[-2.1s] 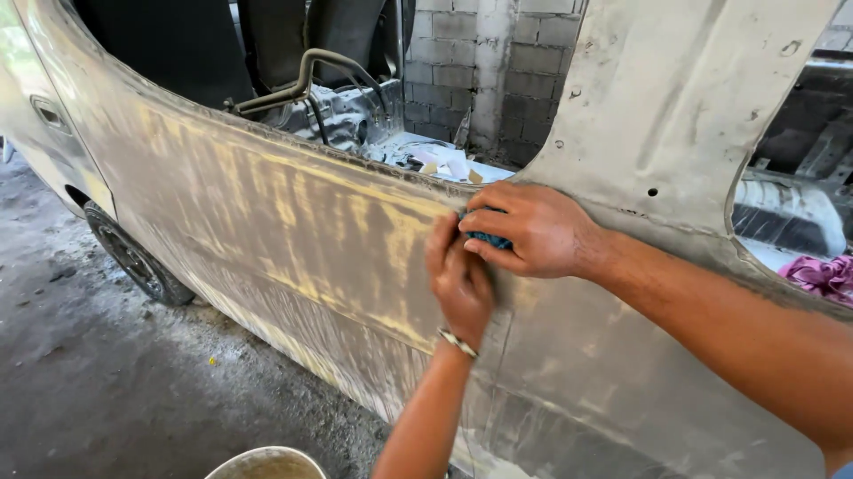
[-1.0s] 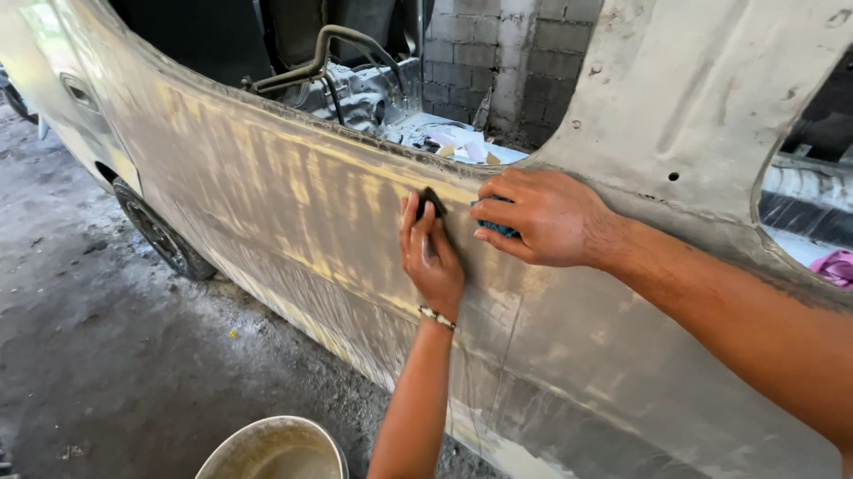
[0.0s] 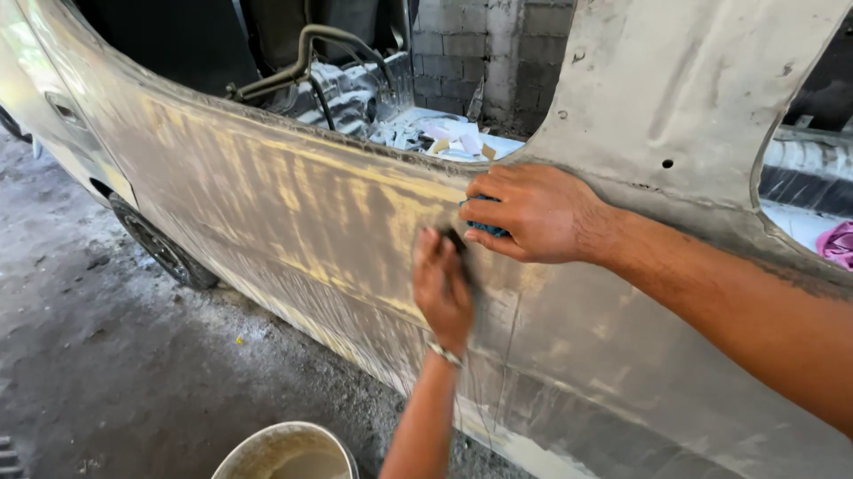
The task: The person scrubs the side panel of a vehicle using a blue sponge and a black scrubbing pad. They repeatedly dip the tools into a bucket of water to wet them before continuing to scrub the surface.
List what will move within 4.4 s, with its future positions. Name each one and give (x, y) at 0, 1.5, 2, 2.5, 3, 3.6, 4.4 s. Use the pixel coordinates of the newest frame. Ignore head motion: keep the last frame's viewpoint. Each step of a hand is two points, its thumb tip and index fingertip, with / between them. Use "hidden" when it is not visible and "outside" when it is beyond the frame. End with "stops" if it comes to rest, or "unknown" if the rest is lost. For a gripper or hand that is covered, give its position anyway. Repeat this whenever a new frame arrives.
black scrubbing pad: (453, 241) (446, 246) (420, 235) (470, 283) (440, 255) (467, 280) (459, 287)
left hand: (452, 257)/(452, 240) (450, 267)/(442, 245) (435, 258)/(424, 238) (467, 287)/(457, 267) (447, 273)/(437, 254) (463, 287)/(452, 268) (460, 289)/(448, 272)

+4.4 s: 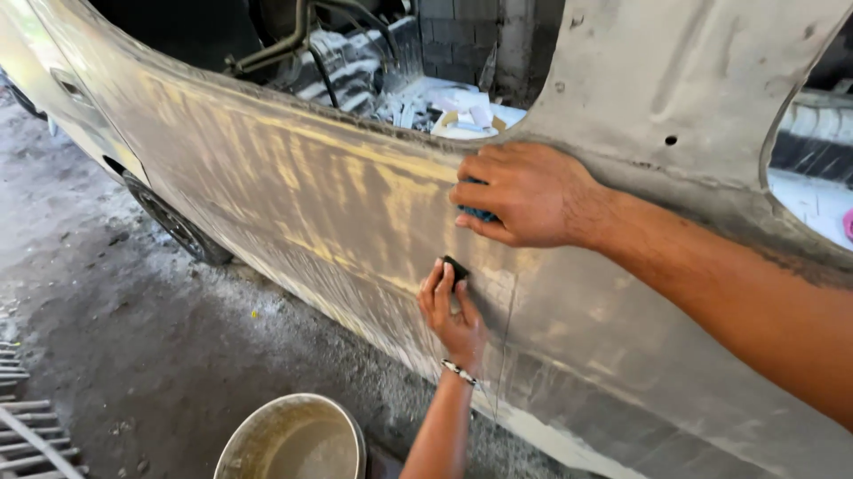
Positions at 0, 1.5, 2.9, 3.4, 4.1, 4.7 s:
blue sponge: (478, 209) (467, 206) hidden (409, 219) (404, 205) (414, 199)
black scrubbing pad: (454, 270) (461, 287) (426, 279) (405, 271) (451, 281) (443, 256)
left hand: (456, 272)/(443, 255) (462, 292)/(446, 278) (441, 284)/(424, 274) (421, 277)/(405, 266) (457, 290)/(446, 275) (441, 262)/(425, 248)
right hand: (463, 221)/(465, 198) (460, 221)/(457, 199) (412, 209)/(411, 206) (432, 224)/(403, 214) (432, 213)/(396, 213) (432, 224)/(411, 203)

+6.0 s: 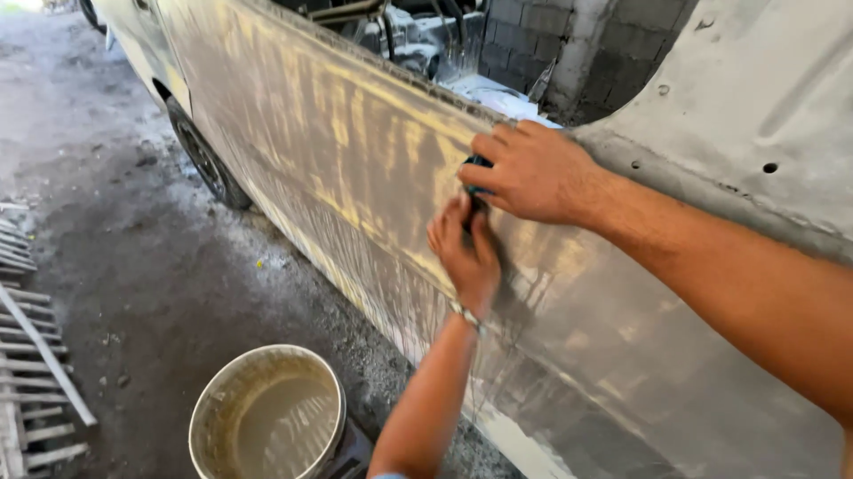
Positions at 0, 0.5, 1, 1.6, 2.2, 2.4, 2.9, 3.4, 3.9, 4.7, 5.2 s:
blue sponge: (477, 173) (476, 176) (484, 180) (484, 182) (490, 172) (490, 178) (492, 177) (484, 182) (491, 185) (489, 183) (487, 175)
black scrubbing pad: (473, 209) (467, 198) (493, 238) (471, 213) (454, 185) (486, 245) (462, 216) (462, 249) (475, 285) (468, 297) (442, 275)
left hand: (486, 229)/(474, 208) (477, 213)/(465, 194) (486, 241)/(477, 219) (470, 223)/(462, 201) (462, 214)/(455, 190) (475, 252)/(470, 229) (465, 241)/(460, 221) (461, 262)/(456, 242) (467, 289)/(464, 271) (465, 300)/(458, 286) (450, 286)/(441, 277)
right hand: (488, 206)/(472, 185) (489, 197)/(481, 167) (490, 199)/(472, 169) (488, 195)/(477, 164) (488, 192)/(479, 163) (488, 193)/(481, 166) (492, 196)/(480, 167) (485, 191)/(479, 165) (489, 195)/(482, 169) (488, 196)/(482, 172) (483, 190)/(474, 163)

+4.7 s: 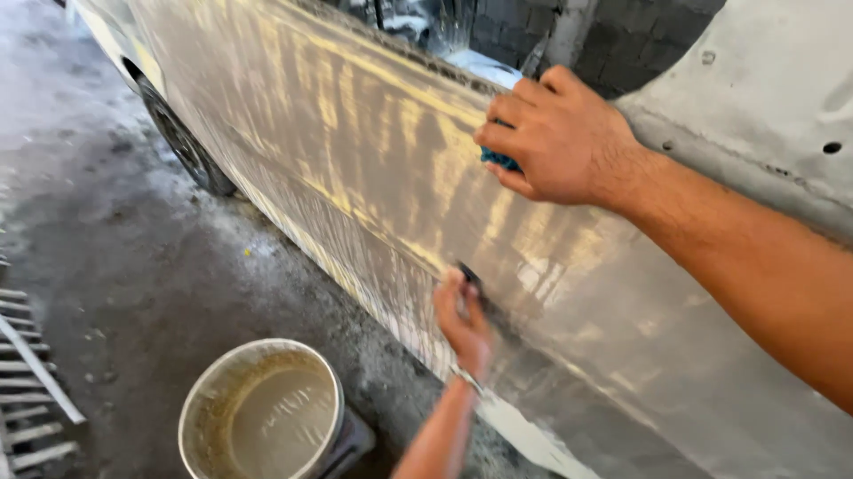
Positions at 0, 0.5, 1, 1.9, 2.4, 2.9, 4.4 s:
black scrubbing pad: (468, 277) (439, 253) (477, 292) (433, 260) (451, 282) (443, 282) (431, 229)
left hand: (465, 280)/(457, 265) (448, 266)/(438, 255) (476, 298)/(464, 285) (444, 270)/(433, 257) (450, 283)/(439, 273) (458, 286)/(445, 280) (449, 249)/(438, 232)
right hand: (496, 169)/(491, 141) (490, 162)/(481, 131) (488, 163)/(479, 132) (486, 161)/(476, 130) (487, 163)/(477, 128) (486, 162)/(474, 132) (484, 173)/(475, 146)

